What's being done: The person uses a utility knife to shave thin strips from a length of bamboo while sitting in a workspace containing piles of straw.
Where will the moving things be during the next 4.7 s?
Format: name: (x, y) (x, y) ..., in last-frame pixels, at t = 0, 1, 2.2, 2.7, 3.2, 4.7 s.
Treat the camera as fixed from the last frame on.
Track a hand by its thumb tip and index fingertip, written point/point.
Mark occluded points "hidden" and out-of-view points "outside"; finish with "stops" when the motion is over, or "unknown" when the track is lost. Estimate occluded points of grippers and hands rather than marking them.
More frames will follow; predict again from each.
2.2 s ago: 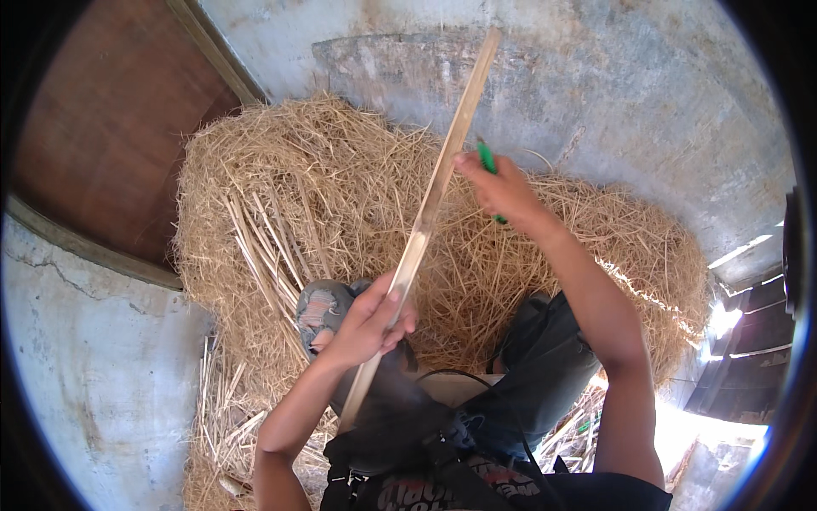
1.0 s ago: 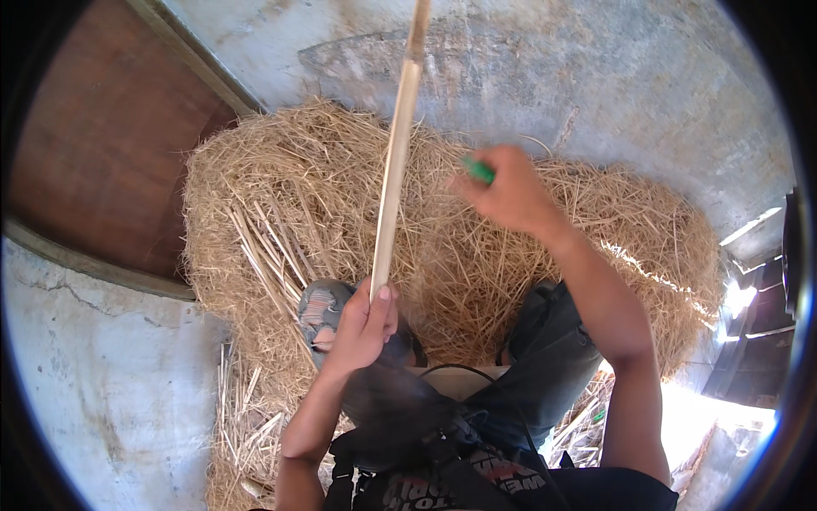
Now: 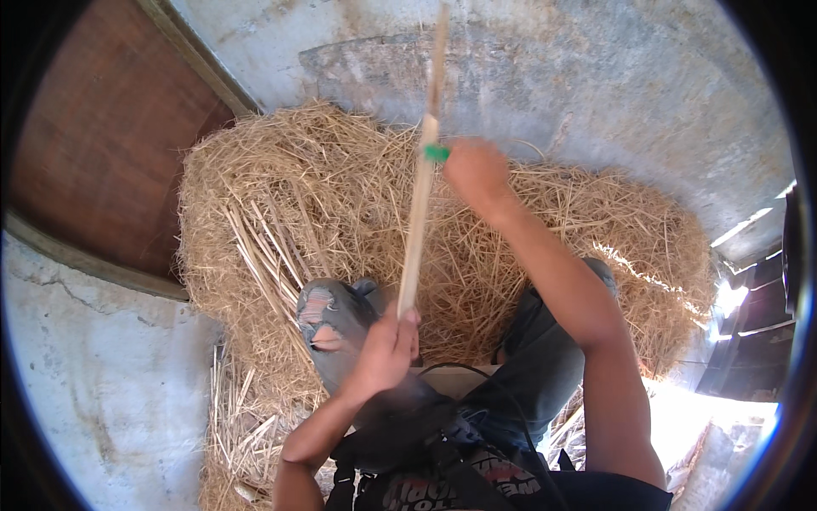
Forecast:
long flat bamboo strip: (424, 172) (400, 162) (431, 188) (414, 180) (424, 197) (429, 200)
green utility knife: (444, 155) (412, 229) (452, 159) (425, 225) (452, 161) (452, 159)
left hand: (413, 315)/(417, 326) (395, 296)/(403, 309) (404, 325)/(410, 341) (395, 316)/(402, 332) (403, 323)/(407, 336) (407, 332)/(410, 343)
right hand: (458, 154)/(461, 163) (420, 222)/(427, 227) (463, 168)/(463, 170) (439, 222)/(441, 224) (463, 161)/(465, 167) (463, 161)/(466, 168)

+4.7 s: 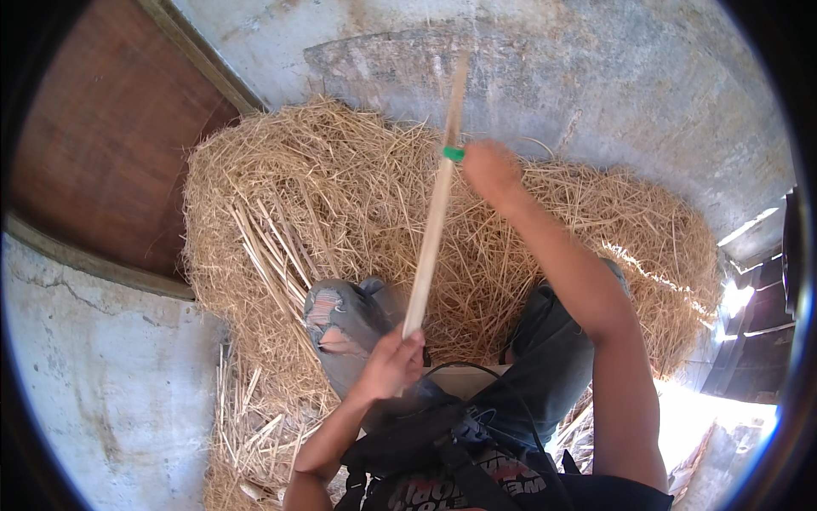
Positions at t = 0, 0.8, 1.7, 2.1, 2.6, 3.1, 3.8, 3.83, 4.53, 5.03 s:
long flat bamboo strip: (439, 198) (387, 163) (403, 179) (431, 182) (445, 180) (373, 182) (414, 182) (416, 181) (470, 231) (230, 173)
green utility knife: (461, 156) (446, 219) (423, 202) (457, 150) (480, 129) (534, 108) (453, 170) (454, 169) (562, 107) (533, 119)
left hand: (416, 333)/(419, 344) (384, 302)/(398, 307) (397, 309)/(410, 316) (413, 321)/(420, 324) (423, 313)/(421, 317) (361, 341)/(371, 346) (386, 336)/(394, 340) (386, 336)/(394, 341) (376, 389)/(378, 389) (329, 330)/(335, 321)
right hand: (473, 159)/(475, 166) (450, 229)/(453, 228) (436, 208)/(439, 209) (466, 154)/(469, 158) (489, 130)/(492, 137) (531, 119)/(533, 121) (466, 180)/(464, 180) (466, 179)/(463, 179) (561, 118)/(564, 120) (512, 127)/(521, 127)

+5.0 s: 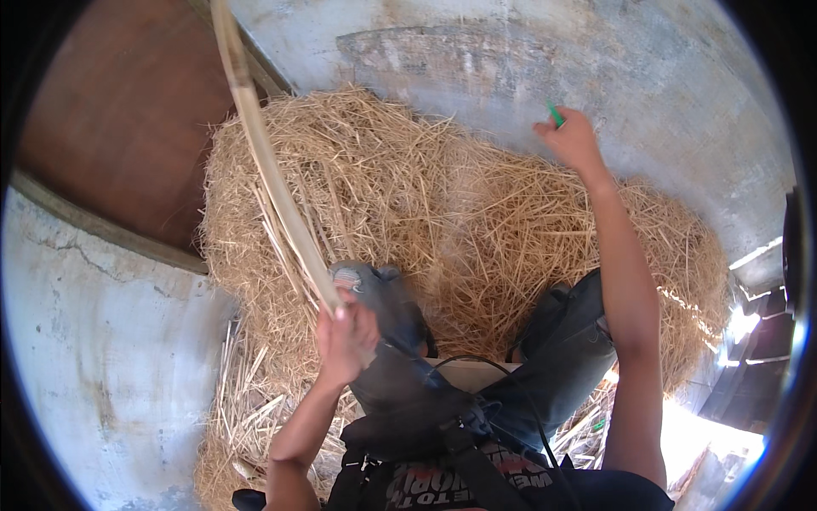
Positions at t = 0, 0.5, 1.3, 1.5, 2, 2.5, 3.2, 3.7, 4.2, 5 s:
long flat bamboo strip: (262, 147) (300, 204) (386, 279) (358, 266) (393, 260) (391, 276) (389, 281) (366, 283) (384, 284) (393, 304)
green utility knife: (559, 121) (463, 238) (542, 171) (537, 134) (422, 244) (476, 173) (455, 187) (497, 153) (426, 222) (505, 151)
left hand: (346, 308)/(352, 300) (410, 245)/(410, 238) (347, 310)/(343, 293) (354, 291)/(355, 299) (393, 270)/(396, 290) (391, 297)/(387, 312) (393, 291)/(384, 302) (361, 293)/(367, 313) (381, 277)/(387, 302) (386, 325)/(386, 341)
right hand: (538, 128)/(548, 129) (442, 282)/(442, 274) (516, 199)/(519, 200) (504, 138)/(513, 161) (437, 252)/(442, 251) (484, 189)/(490, 193) (462, 197)/(467, 204) (496, 167)/(499, 172) (439, 230)/(444, 230) (502, 168)/(508, 175)

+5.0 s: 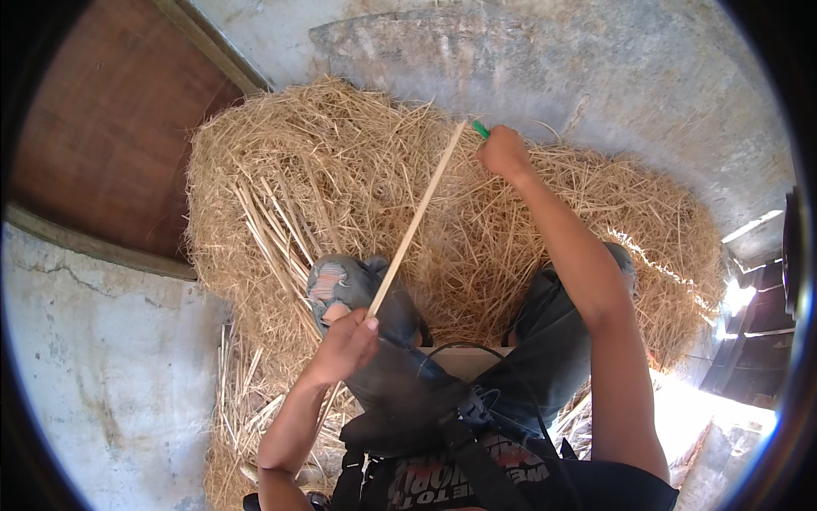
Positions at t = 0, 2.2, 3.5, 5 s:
long flat bamboo strip: (379, 298) (390, 279) (424, 204) (436, 211)
green utility knife: (485, 134) (484, 140) (565, 90) (591, 137)
right hand: (483, 151)/(490, 158) (450, 123)/(461, 146) (533, 73)/(540, 78) (568, 84)/(580, 120)

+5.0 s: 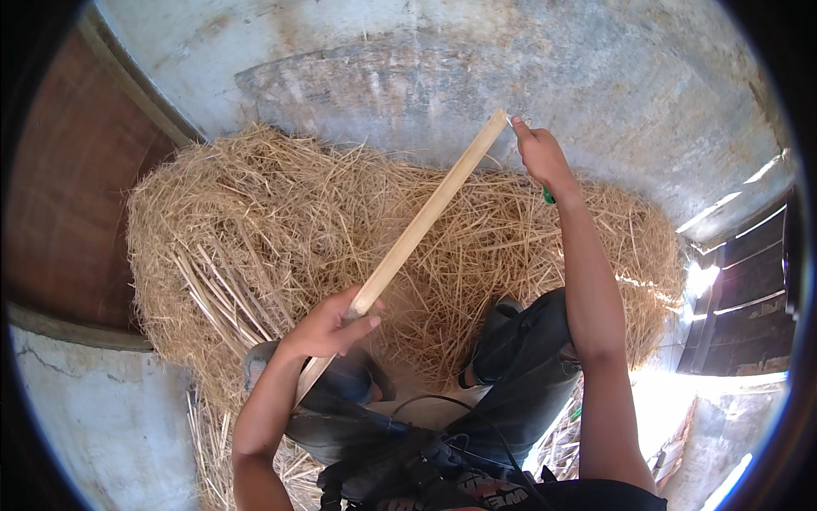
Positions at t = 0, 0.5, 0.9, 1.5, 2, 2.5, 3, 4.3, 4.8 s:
long flat bamboo strip: (378, 281) (360, 276) (359, 271) (350, 267) (367, 264) (395, 238) (390, 243) (362, 225) (387, 236)
green utility knife: (539, 172) (461, 200) (460, 206) (466, 182) (469, 180) (494, 158) (479, 173) (452, 199) (422, 222)
left hand: (376, 323)/(380, 307) (364, 313)/(367, 299) (361, 312)/(366, 297) (359, 296)/(361, 281) (362, 303)/(372, 280) (368, 303)/(382, 288) (365, 308)/(376, 294) (348, 288)/(350, 276) (363, 296)/(367, 289)
right hand: (512, 117)/(526, 154) (433, 167)/(464, 208) (431, 177)/(457, 221) (434, 164)/(447, 191) (435, 165)/(443, 175) (484, 168)/(493, 175) (475, 184)/(483, 189) (423, 210)/(439, 216) (405, 232)/(412, 228)

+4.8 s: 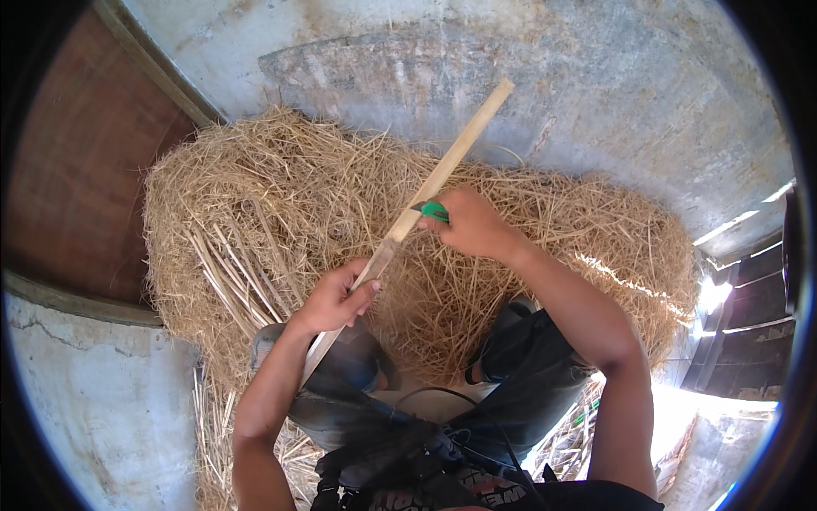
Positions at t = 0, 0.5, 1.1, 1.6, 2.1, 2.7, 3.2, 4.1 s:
long flat bamboo strip: (405, 225) (386, 215) (397, 223) (388, 216) (395, 221) (378, 201) (386, 212) (393, 223)
green utility knife: (440, 213) (424, 237) (442, 212) (460, 202) (417, 238) (420, 233) (414, 220) (436, 229)
left hand: (377, 284)/(381, 277) (366, 274)/(373, 262) (372, 284)/(377, 273) (367, 276)/(371, 263) (373, 277)/(376, 263) (366, 254)/(376, 249) (380, 266)/(388, 258) (373, 278)/(391, 276)
right hand: (423, 222)/(430, 219) (408, 245)/(424, 246) (431, 220)/(450, 230) (422, 207)/(446, 218) (399, 250)/(402, 244) (412, 238)/(424, 236) (424, 233)/(434, 230) (444, 240)/(453, 239)

